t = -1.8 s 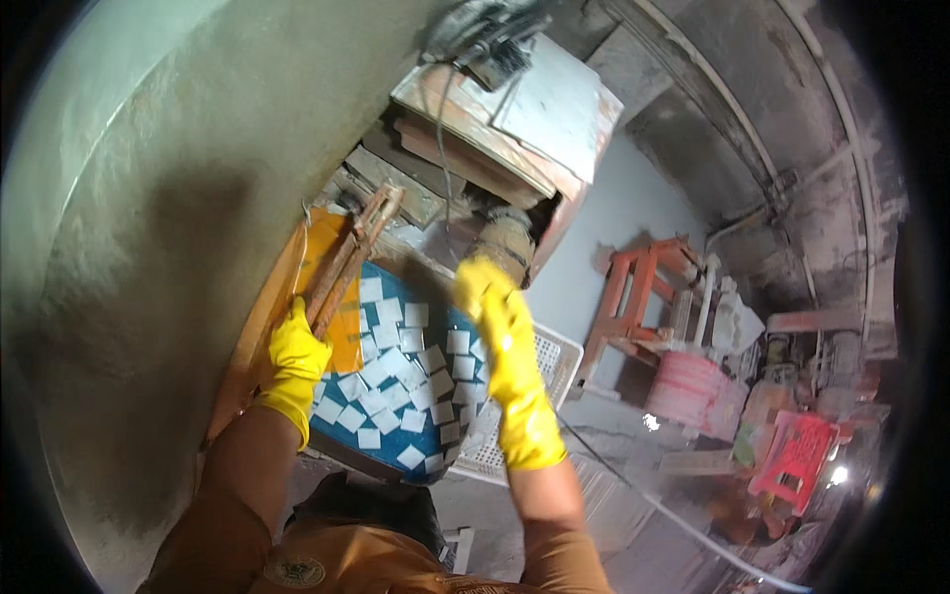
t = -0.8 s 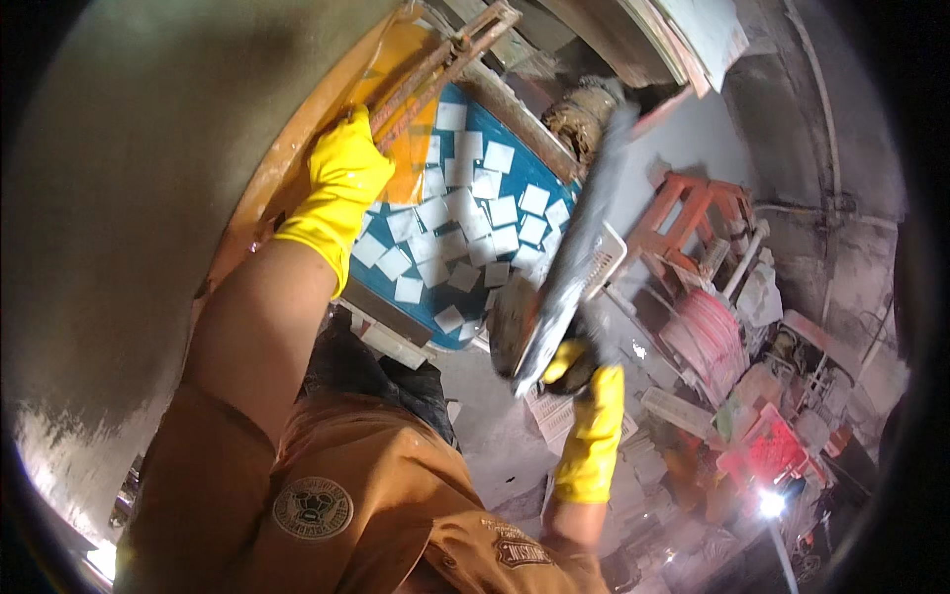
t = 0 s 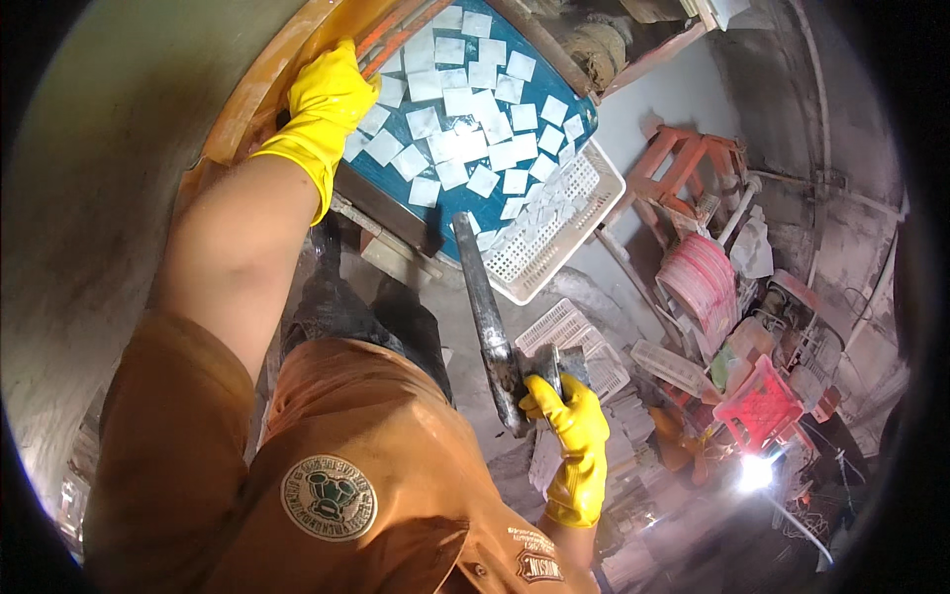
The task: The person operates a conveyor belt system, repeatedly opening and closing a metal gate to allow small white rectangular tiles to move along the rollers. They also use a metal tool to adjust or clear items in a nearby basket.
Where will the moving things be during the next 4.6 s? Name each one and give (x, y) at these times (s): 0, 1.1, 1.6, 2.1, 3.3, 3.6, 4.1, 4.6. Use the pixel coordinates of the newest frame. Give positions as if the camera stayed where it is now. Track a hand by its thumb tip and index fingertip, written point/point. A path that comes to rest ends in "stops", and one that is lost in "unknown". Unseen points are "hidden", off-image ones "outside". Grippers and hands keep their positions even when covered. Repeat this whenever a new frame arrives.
black handheld air blower: (508, 368) (507, 348) (499, 359) (496, 356) (496, 324) (495, 318) (492, 316) (484, 328)
right hand: (535, 386)/(537, 390) (531, 358)/(536, 365) (525, 367)/(527, 377) (524, 363)/(525, 375) (525, 328)/(528, 342) (526, 319)/(528, 335) (525, 320)/(527, 336) (515, 334)/(516, 348)

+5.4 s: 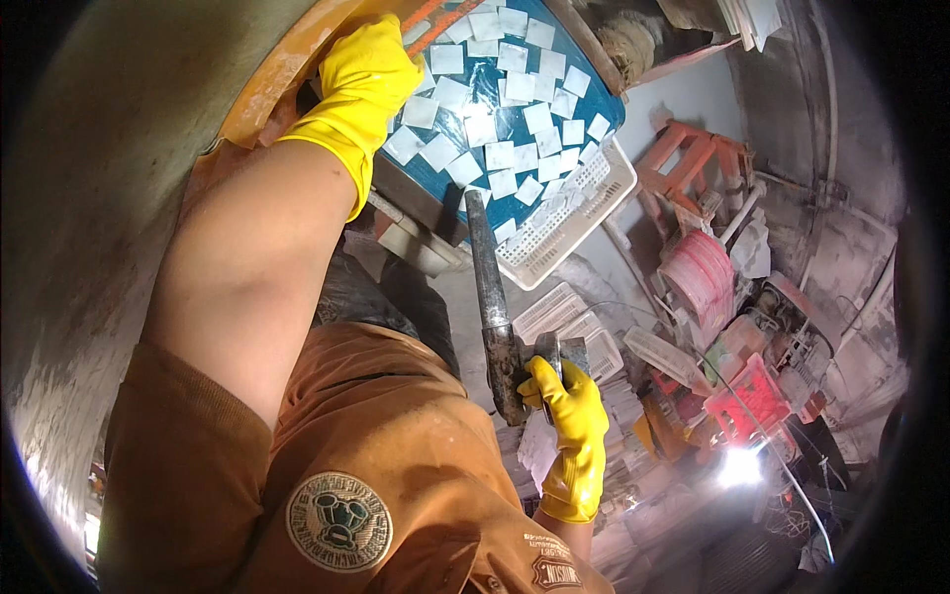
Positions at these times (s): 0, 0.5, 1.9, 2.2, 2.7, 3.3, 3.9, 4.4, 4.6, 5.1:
black handheld air blower: (505, 350) (492, 360) (451, 371) (448, 371) (436, 369) (423, 368) (414, 366) (424, 364) (443, 363) (465, 349)
left hand: (414, 54)/(389, 29) (419, 49)/(394, 25) (416, 35)/(394, 22) (417, 35)/(395, 20) (418, 35)/(398, 19) (418, 41)/(391, 14) (411, 19)/(394, 4) (406, 27)/(381, 4) (399, 26)/(371, 5) (383, 27)/outside
right hand: (538, 364)/(536, 373) (524, 373)/(521, 380) (489, 381)/(486, 386) (491, 379)/(488, 385) (488, 377)/(482, 383) (475, 378)/(472, 383) (470, 377)/(466, 384) (453, 376)/(452, 381) (457, 376)/(450, 380) (466, 352)/(450, 362)

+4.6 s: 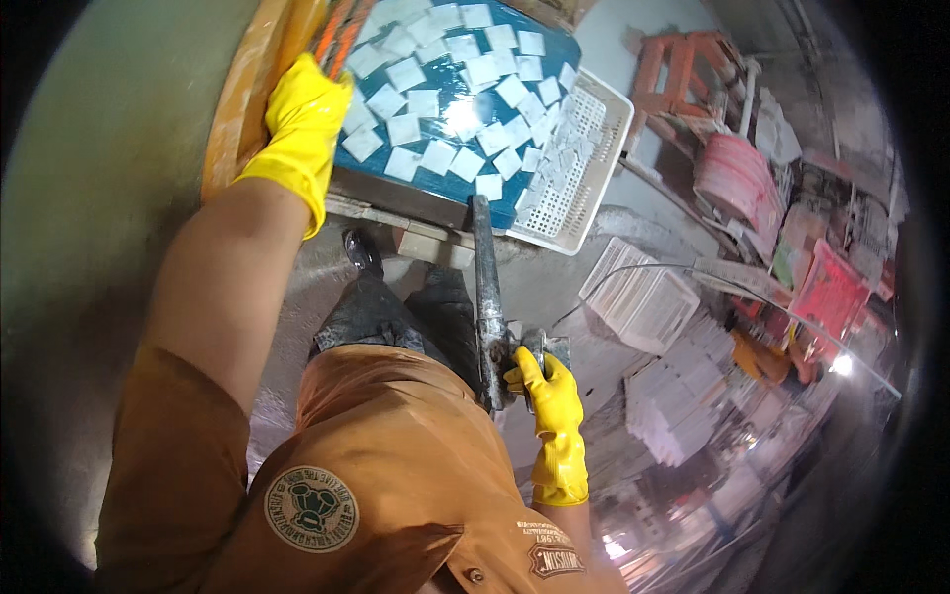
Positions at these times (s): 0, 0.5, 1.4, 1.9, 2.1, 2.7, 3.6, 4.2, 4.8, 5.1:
black handheld air blower: (497, 345) (525, 327) (566, 211) (633, 143) (709, 1) hidden hidden hidden hidden hidden
left hand: (346, 73)/(315, 66) (333, 79)/(298, 66) (319, 80)/(291, 63) (327, 94)/(289, 72) (333, 99)/(290, 75) (331, 83)/(292, 59) (328, 78)/(291, 58) (370, 118)/(328, 70) (341, 438)/(333, 439) (370, 434)/(366, 437)
right hand: (521, 354)/(519, 362) (528, 332)/(520, 347) (562, 205)/(554, 233) (636, 170)/(639, 173) (718, 64)/(715, 60) unknown

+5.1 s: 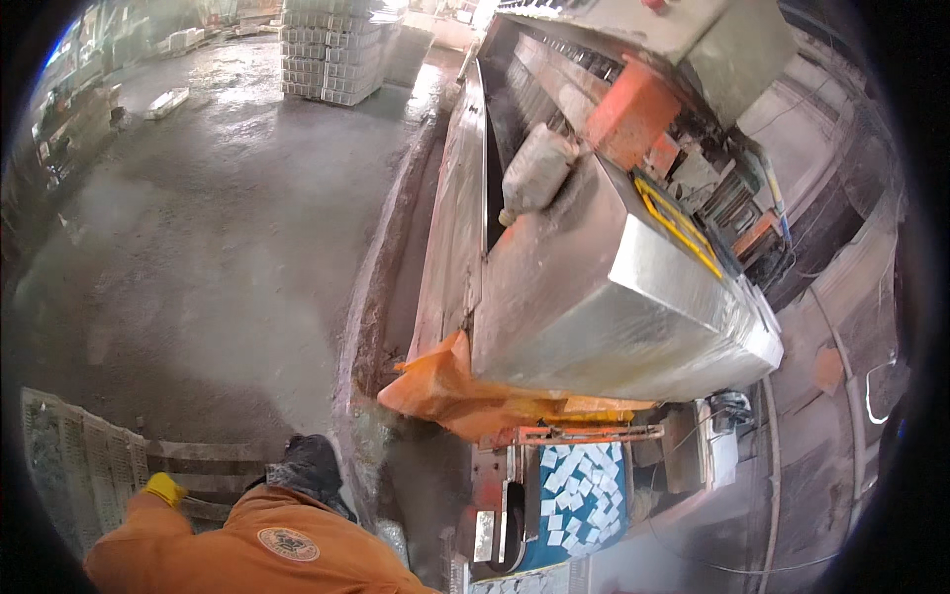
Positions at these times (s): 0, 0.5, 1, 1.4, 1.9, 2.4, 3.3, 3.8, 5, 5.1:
left hand: (187, 489)/(172, 477) (206, 397)/(189, 389) (191, 318)/(179, 315) (234, 241)/(224, 237) (265, 195)/(256, 197) (351, 113)/(347, 116) (337, 104)/(329, 107) (395, 77)/(392, 79) (486, 71)/(490, 73) (487, 71)/(491, 73)
right hand: (414, 509)/(410, 508) (439, 325)/(452, 313) (481, 228)/(518, 219) (480, 169)/(507, 166) (496, 149)/(505, 158) (510, 156)/(513, 164) (491, 88)/(497, 95) stops

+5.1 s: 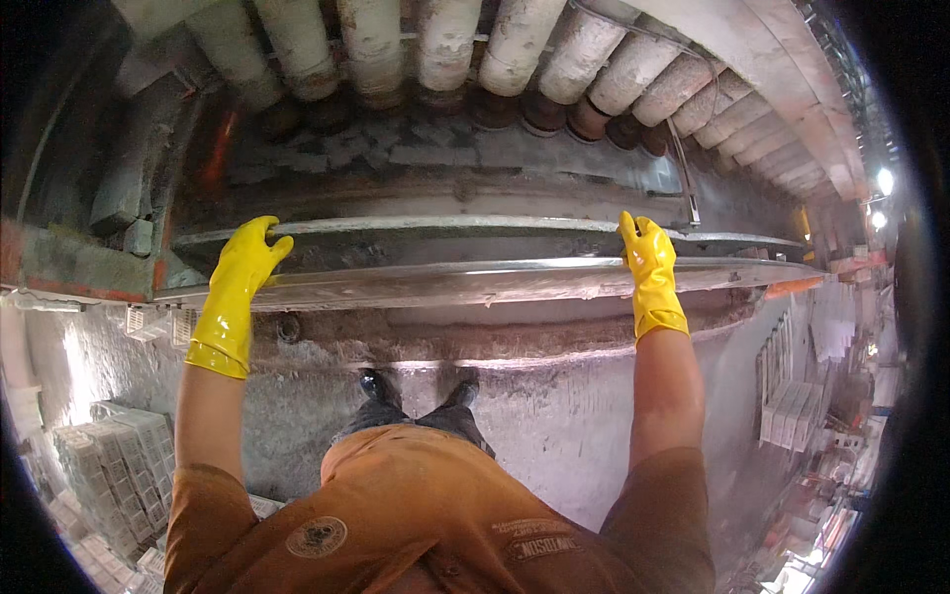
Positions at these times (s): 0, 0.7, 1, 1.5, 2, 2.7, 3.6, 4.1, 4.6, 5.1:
left hand: (288, 238)/(272, 219) (273, 223)/(257, 208) (271, 225)/(255, 211) (272, 243)/(261, 222) (378, 197)/(382, 169) (408, 135)/(394, 128) (415, 112)/(410, 101) (427, 104)/(416, 91) (415, 119)/(403, 105) (417, 163)/(398, 132)
right hand: (624, 214)/(634, 223) (620, 202)/(626, 220) (620, 203)/(626, 218) (628, 222)/(633, 230) (616, 241)/(624, 247) (606, 290)/(618, 271) (614, 286)/(625, 277) (616, 288)/(625, 281) (621, 283)/(628, 273) (624, 279)/(629, 269)

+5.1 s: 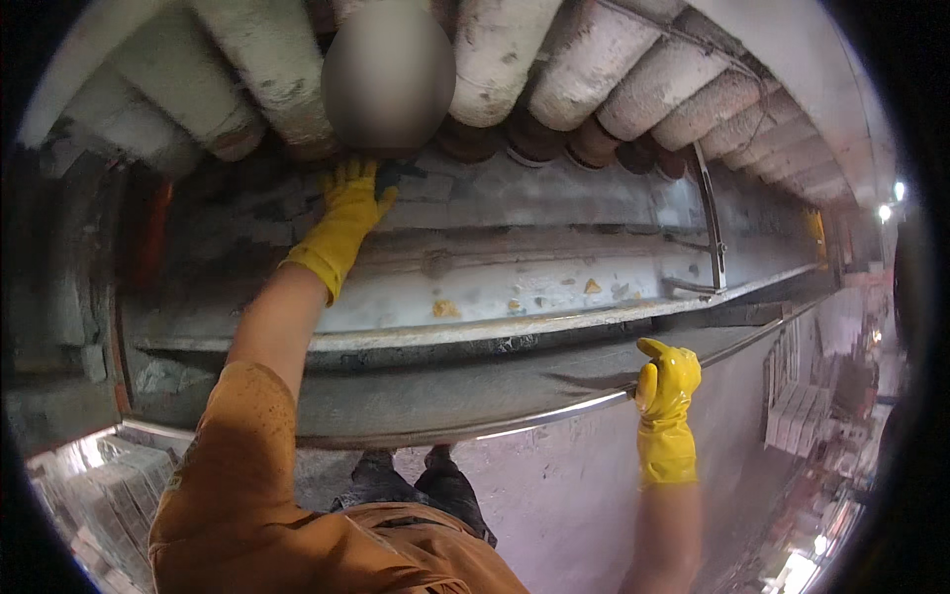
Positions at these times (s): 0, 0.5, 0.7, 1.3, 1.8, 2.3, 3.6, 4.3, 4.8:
left hand: (392, 194)/(370, 155) (173, 357)/(159, 328) (157, 340)/(148, 335) (135, 296)/(126, 299) (130, 291)/(122, 295) (136, 306)/(125, 309) (286, 281)/(271, 246) (387, 177)/(360, 150) (403, 197)/(384, 156)
right hand: (640, 362)/(647, 342) (643, 337)/(647, 332) (637, 318)/(645, 315) (647, 233)/(653, 239) (647, 232)/(670, 226) (653, 250)/(669, 245) (645, 374)/(643, 360) (641, 418)/(643, 399) (638, 415)/(641, 394)

